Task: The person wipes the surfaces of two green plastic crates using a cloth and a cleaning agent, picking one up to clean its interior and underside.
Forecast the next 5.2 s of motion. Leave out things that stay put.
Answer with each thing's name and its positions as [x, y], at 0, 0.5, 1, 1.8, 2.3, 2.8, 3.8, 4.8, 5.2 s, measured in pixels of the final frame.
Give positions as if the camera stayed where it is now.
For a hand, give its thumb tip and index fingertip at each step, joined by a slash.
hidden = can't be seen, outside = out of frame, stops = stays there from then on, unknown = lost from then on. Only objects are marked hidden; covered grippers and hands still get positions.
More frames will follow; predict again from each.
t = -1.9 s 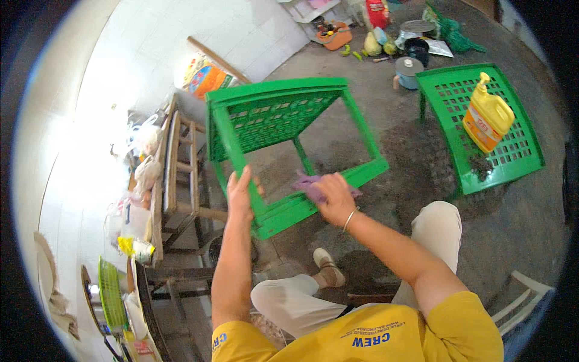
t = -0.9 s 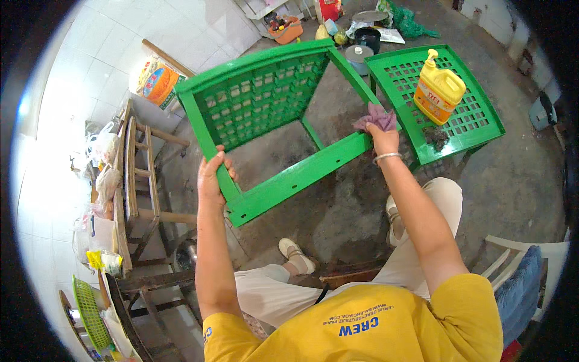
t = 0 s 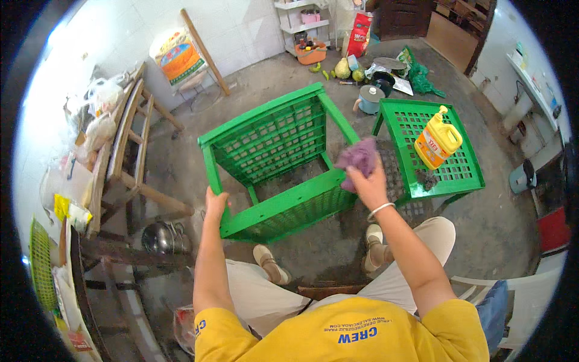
purple cleaning cloth: [357, 160] [263, 204] [240, 216] [348, 161] [333, 173] [323, 94] [334, 155] [263, 133] [326, 111]
left hand: [227, 191]/[221, 187] [231, 180]/[226, 182] [228, 178]/[227, 180] [223, 180]/[224, 184] [228, 181]/[227, 183] [231, 186]/[227, 185] [233, 179]/[230, 175] [241, 181]/[239, 181] [247, 185]/[236, 177]
right hand: [349, 172]/[358, 151] [285, 214]/[272, 205] [248, 234]/[236, 218] [338, 178]/[333, 174] [355, 183]/[342, 174] [336, 101]/[328, 92] [338, 150]/[333, 149] [264, 129]/[266, 124] [324, 105]/[330, 103]

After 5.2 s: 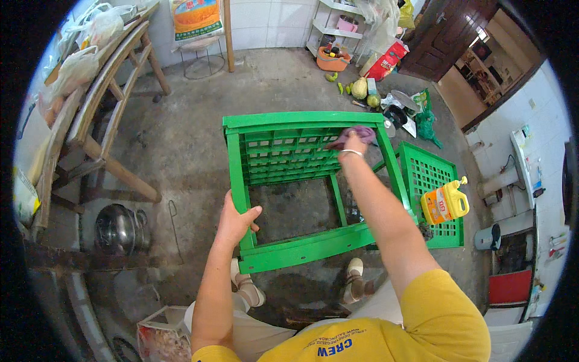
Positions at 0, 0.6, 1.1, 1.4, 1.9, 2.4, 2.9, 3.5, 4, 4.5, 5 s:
purple cleaning cloth: [355, 137] [336, 143] [347, 141] [335, 143] [329, 169] [357, 141] [334, 152] [323, 163] [330, 148] [299, 154] [361, 145]
right hand: [356, 130]/[361, 129] [336, 134]/[339, 134] [345, 136]/[348, 134] [334, 136]/[345, 132] [334, 155]/[339, 152] [353, 130]/[357, 136] [334, 149]/[337, 147] [329, 160]/[332, 155] [326, 152]/[331, 148] [305, 155]/[311, 153] [357, 136]/[361, 138]

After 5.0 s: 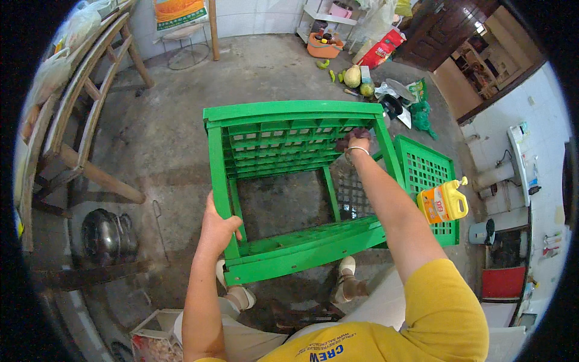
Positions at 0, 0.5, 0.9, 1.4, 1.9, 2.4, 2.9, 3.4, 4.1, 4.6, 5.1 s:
purple cleaning cloth: [354, 138] [341, 142] [316, 152] [285, 157] [270, 157] [266, 156] [243, 153] [292, 177] [273, 161] [267, 159] [244, 162]
left hand: [238, 221]/[223, 189] [241, 220]/[226, 190] [233, 182]/[219, 141] [239, 162]/[233, 126] [235, 162]/[236, 125] [231, 158]/[234, 123] [228, 159]/[231, 125] [233, 158]/[236, 124] [238, 159]/[239, 126] stops
right hand: [350, 130]/[354, 132] [341, 134]/[347, 134] [313, 145]/[320, 147] [286, 168]/[289, 165] [277, 142]/[277, 146] [260, 161]/[266, 161] [251, 161]/[249, 157] [291, 167]/[293, 164] [279, 167]/[281, 165] [260, 163]/[266, 167] [249, 175]/[251, 174]

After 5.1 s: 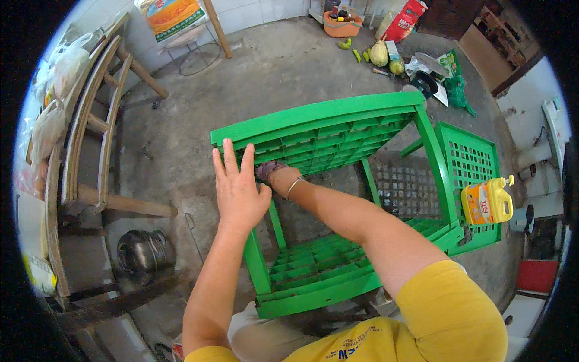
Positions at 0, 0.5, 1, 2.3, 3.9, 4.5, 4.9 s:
green two-tier plastic crate rack: [337, 201] [336, 199] [336, 199] [342, 196] [341, 199] [356, 201] [363, 201]
purple cleaning cloth: [269, 170] [323, 181] [309, 167] [367, 147] [446, 122] [444, 198] [434, 196]
left hand: [256, 186]/[247, 146] [255, 182]/[246, 144] [257, 187]/[243, 147] [259, 186]/[244, 146] [262, 177]/[246, 141] [255, 172]/[244, 141] [414, 182]/[390, 166]
right hand: [276, 183]/[278, 181] [322, 174]/[325, 167] [309, 170]/[311, 167] [369, 147]/[370, 145] [458, 107]/[455, 111] [450, 200]/[448, 185] [433, 200]/[431, 185]

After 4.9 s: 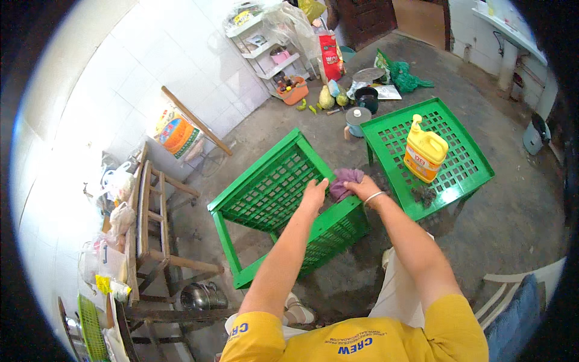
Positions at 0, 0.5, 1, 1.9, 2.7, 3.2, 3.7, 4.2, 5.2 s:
green two-tier plastic crate rack: [288, 208] [268, 224] [291, 207] [300, 204] [280, 204] [304, 195] [312, 196] [308, 197] [300, 215]
purple cleaning cloth: [345, 183] [301, 201] [343, 179] [341, 214] [259, 257] [272, 254] [273, 262] [306, 241] [305, 263]
left hand: [320, 182]/[310, 181] [268, 184]/[269, 188] [229, 194]/[230, 200] [239, 217]/[235, 214] [230, 212]/[230, 216] [254, 201]/[250, 202] [264, 201]/[258, 202] [258, 206]/[248, 203] [243, 242]/[234, 235]
right hand: [341, 186]/[338, 177] [311, 196]/[308, 186] [341, 182]/[337, 172] [336, 223]/[329, 214] [272, 267]/[264, 252] [274, 270]/[266, 253] [277, 280]/[276, 265] [304, 260]/[304, 251] [308, 275]/[304, 267]

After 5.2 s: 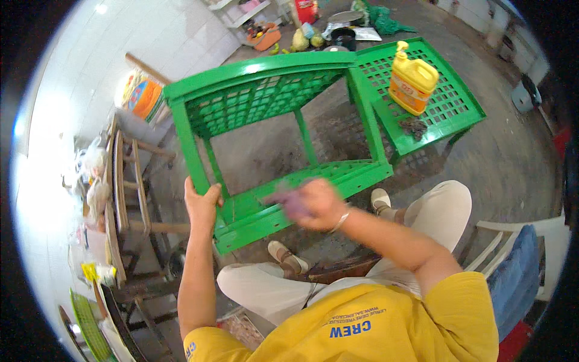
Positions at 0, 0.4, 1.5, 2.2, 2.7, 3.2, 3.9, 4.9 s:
green two-tier plastic crate rack: [279, 147] [284, 145] [283, 135] [276, 134] [263, 133] [253, 147] [252, 144] [260, 154]
purple cleaning cloth: [289, 201] [244, 222] [359, 152] [322, 172] [339, 178] [365, 173] [338, 126] [317, 92]
left hand: [217, 185]/[206, 178] [222, 182]/[210, 173] [212, 173]/[202, 163] [202, 174]/[196, 166] [195, 177]/[190, 173] [186, 191]/[179, 181] [197, 205]/[192, 201] [218, 210]/[209, 204]
right hand: [294, 216]/[289, 206] [256, 241]/[253, 229] [348, 156]/[349, 156] [314, 191]/[318, 186] [345, 174]/[346, 170] [379, 165]/[367, 162] [331, 128]/[329, 117] [311, 101]/[318, 90]

